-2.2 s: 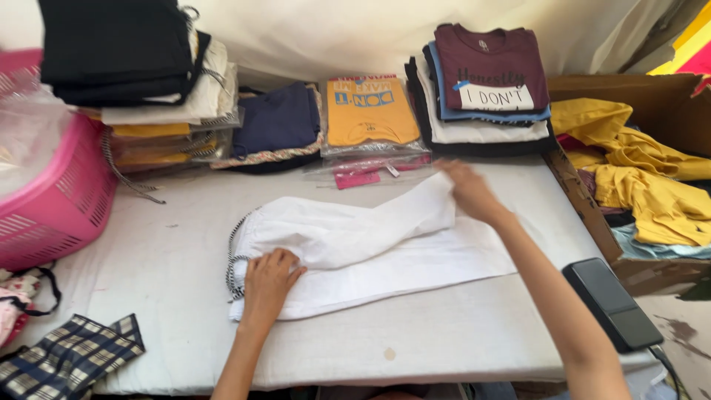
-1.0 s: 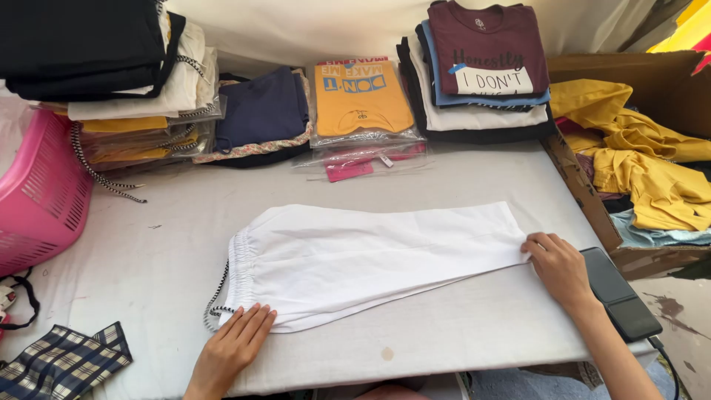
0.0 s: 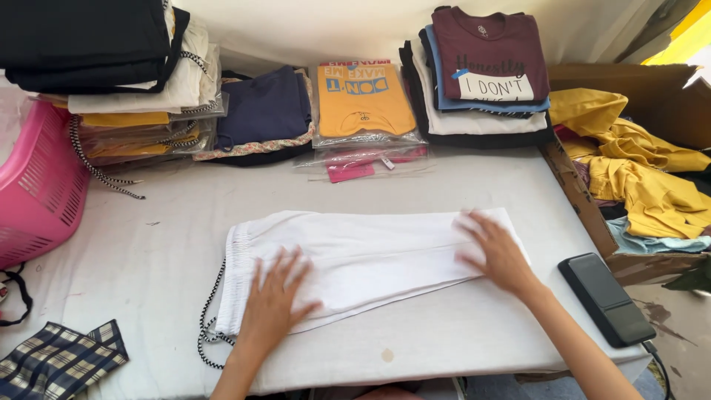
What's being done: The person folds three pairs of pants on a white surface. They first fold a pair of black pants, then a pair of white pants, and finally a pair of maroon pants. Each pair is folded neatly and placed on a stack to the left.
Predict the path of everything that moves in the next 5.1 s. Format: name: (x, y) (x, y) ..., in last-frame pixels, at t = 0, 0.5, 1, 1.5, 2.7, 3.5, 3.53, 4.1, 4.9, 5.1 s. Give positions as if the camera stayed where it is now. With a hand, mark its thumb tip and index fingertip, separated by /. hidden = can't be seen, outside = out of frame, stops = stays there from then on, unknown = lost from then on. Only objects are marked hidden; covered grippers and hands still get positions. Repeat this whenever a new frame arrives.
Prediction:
white drawstring pants: (361, 262) (367, 251) (393, 247) (374, 252) (371, 250) (371, 250) (371, 250) (372, 255) (370, 243) (369, 243)
left hand: (319, 304)/(303, 261) (269, 299)/(273, 286) (198, 284)/(199, 259) (275, 222)/(261, 195) (330, 267)/(315, 229) (314, 255)/(289, 226) (312, 255)/(287, 226) (254, 267)/(203, 254) (262, 241)/(231, 223) (258, 245)/(239, 222)
right hand: (461, 247)/(466, 213) (486, 278)/(479, 257) (602, 222)/(594, 205) (501, 210)/(514, 193) (372, 250)/(376, 211) (423, 233)/(424, 202) (432, 229)/(436, 198) (503, 225)/(525, 213) (490, 212)/(515, 191) (472, 223)/(486, 194)

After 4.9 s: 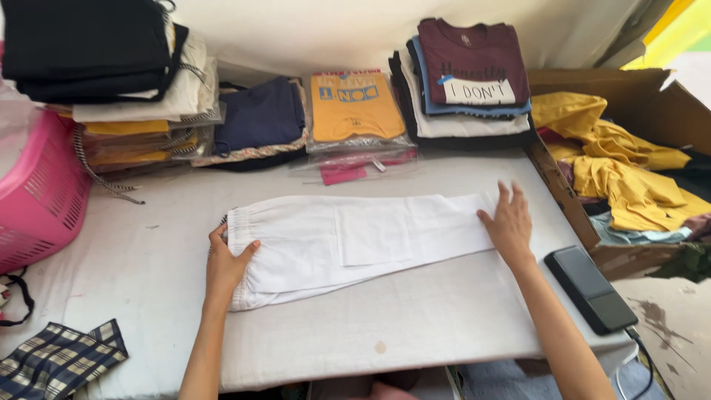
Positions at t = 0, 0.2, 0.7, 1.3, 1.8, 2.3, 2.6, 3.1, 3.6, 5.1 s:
white drawstring pants: (361, 240) (360, 240) (358, 241) (359, 243) (339, 243) (333, 249) (334, 249) (330, 247) (334, 246) (338, 244)
left hand: (256, 241)/(225, 225) (252, 244)/(233, 223) (268, 239)/(256, 216) (455, 230)/(437, 203) (403, 193)/(395, 193) (401, 225)/(381, 191) (429, 257)/(403, 210) (443, 275)/(402, 217) (423, 282)/(397, 229) (310, 247)/(279, 234)
right hand: (475, 208)/(498, 187) (459, 219)/(471, 191) (484, 219)/(498, 211) (479, 206)/(492, 199) (416, 201)/(429, 177) (410, 225)/(407, 202) (414, 230)/(411, 206) (440, 218)/(447, 201) (442, 213)/(448, 207) (345, 239)/(340, 213)

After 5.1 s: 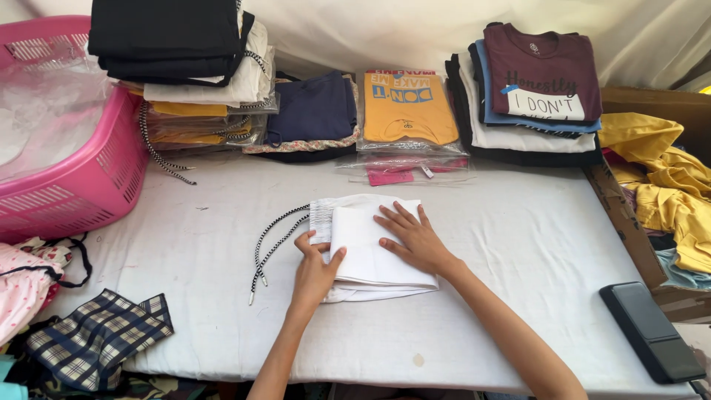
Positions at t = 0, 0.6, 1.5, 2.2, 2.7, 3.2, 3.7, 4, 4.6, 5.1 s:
white drawstring pants: (372, 247) (367, 248) (381, 223) (449, 230) (441, 238) stops
left hand: (344, 247)/(314, 230) (359, 249)/(345, 216) (359, 245)/(340, 212) (370, 225)/(365, 212) (403, 252)/(392, 224) (445, 262)/(428, 223) (441, 262)/(426, 223) (439, 262)/(424, 223) (386, 224)/(365, 198) (407, 231)/(382, 201)
right hand: (380, 242)/(376, 215) (372, 249)/(371, 215) (407, 209)/(411, 185) (396, 251)/(396, 227) (441, 224)/(443, 197) (437, 230)/(439, 203) (438, 228)/(445, 198) (445, 216)/(457, 186) (460, 214)/(483, 207) (457, 220)/(474, 190)

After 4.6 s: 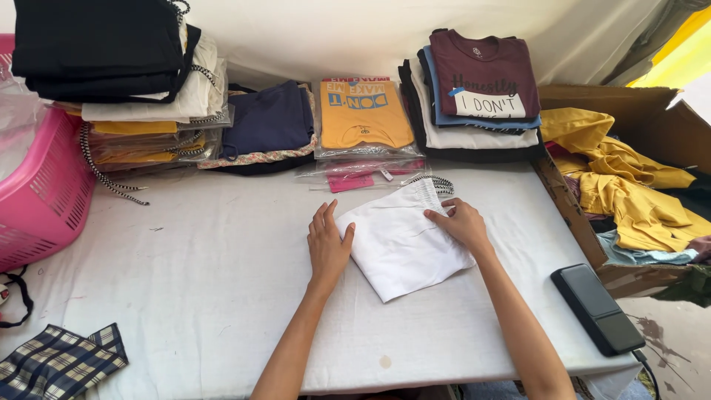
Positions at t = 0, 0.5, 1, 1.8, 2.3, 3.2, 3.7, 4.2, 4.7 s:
white drawstring pants: (405, 239) (411, 237) (410, 244) (424, 220) (418, 210) (414, 221) (404, 219) (388, 220) (398, 233)
left hand: (354, 228)/(331, 203) (374, 234)/(347, 206) (391, 273)/(388, 233) (409, 229)/(406, 225) (416, 264)/(422, 257) (379, 246)/(369, 232) (368, 244)/(354, 226) (347, 237)/(339, 225) (362, 251)/(352, 222)
right hand: (427, 213)/(449, 204) (424, 220)/(439, 189) (408, 235)/(417, 204) (438, 252)/(398, 249) (451, 225)/(433, 213) (483, 251)/(461, 242) (439, 202)/(419, 199) (420, 202)/(401, 202) (462, 194)/(422, 199)

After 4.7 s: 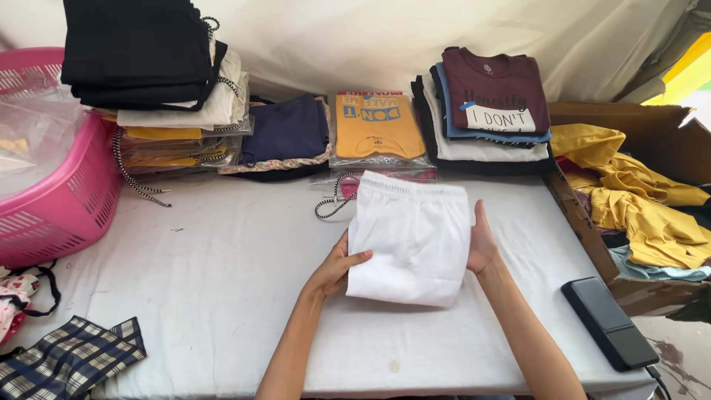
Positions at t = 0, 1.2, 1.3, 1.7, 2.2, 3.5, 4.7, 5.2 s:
white drawstring pants: (409, 239) (299, 179) (259, 142) (159, 36) (143, 46) (176, 65) stops
left hand: (373, 256)/(363, 228) (258, 182)/(238, 155) (218, 146)/(186, 117) (131, 35)/(98, 7) (174, 67)/(137, 32) (378, 264)/(360, 229) (421, 291)/(422, 252) (423, 294)/(424, 255)
right hand: (472, 203)/(433, 207) (323, 152)/(328, 137) (285, 114)/(291, 100) (196, 41)/(222, 21) (174, 88)/(181, 69) (384, 257)/(385, 224) (592, 243)/(594, 229) (590, 230)/(582, 210)

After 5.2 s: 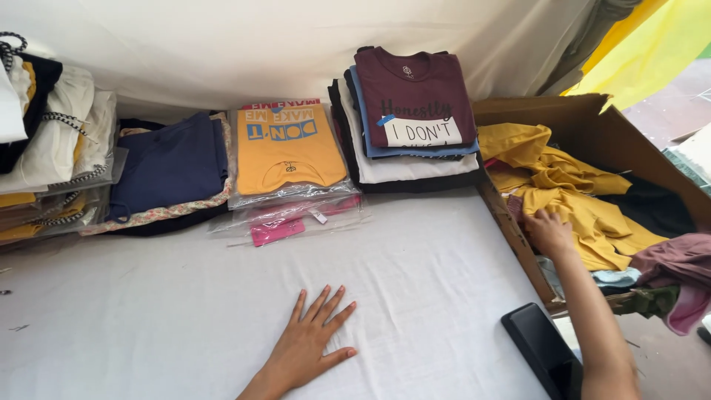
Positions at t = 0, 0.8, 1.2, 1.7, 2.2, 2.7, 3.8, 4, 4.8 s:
maroon pants: (515, 209) (572, 195) (497, 218) (326, 272) (275, 250) (313, 296) (420, 350) (412, 370) (387, 339)
left hand: (356, 353)/(353, 304) (357, 348)/(355, 301) (358, 346)/(353, 297) (254, 203)/(258, 168) (210, 317)/(142, 228) (212, 339)/(199, 327) (217, 336)/(215, 331) (294, 393)/(291, 366) (302, 321)/(260, 267)
right hand: (533, 233)/(524, 213) (615, 181)/(612, 186) unknown

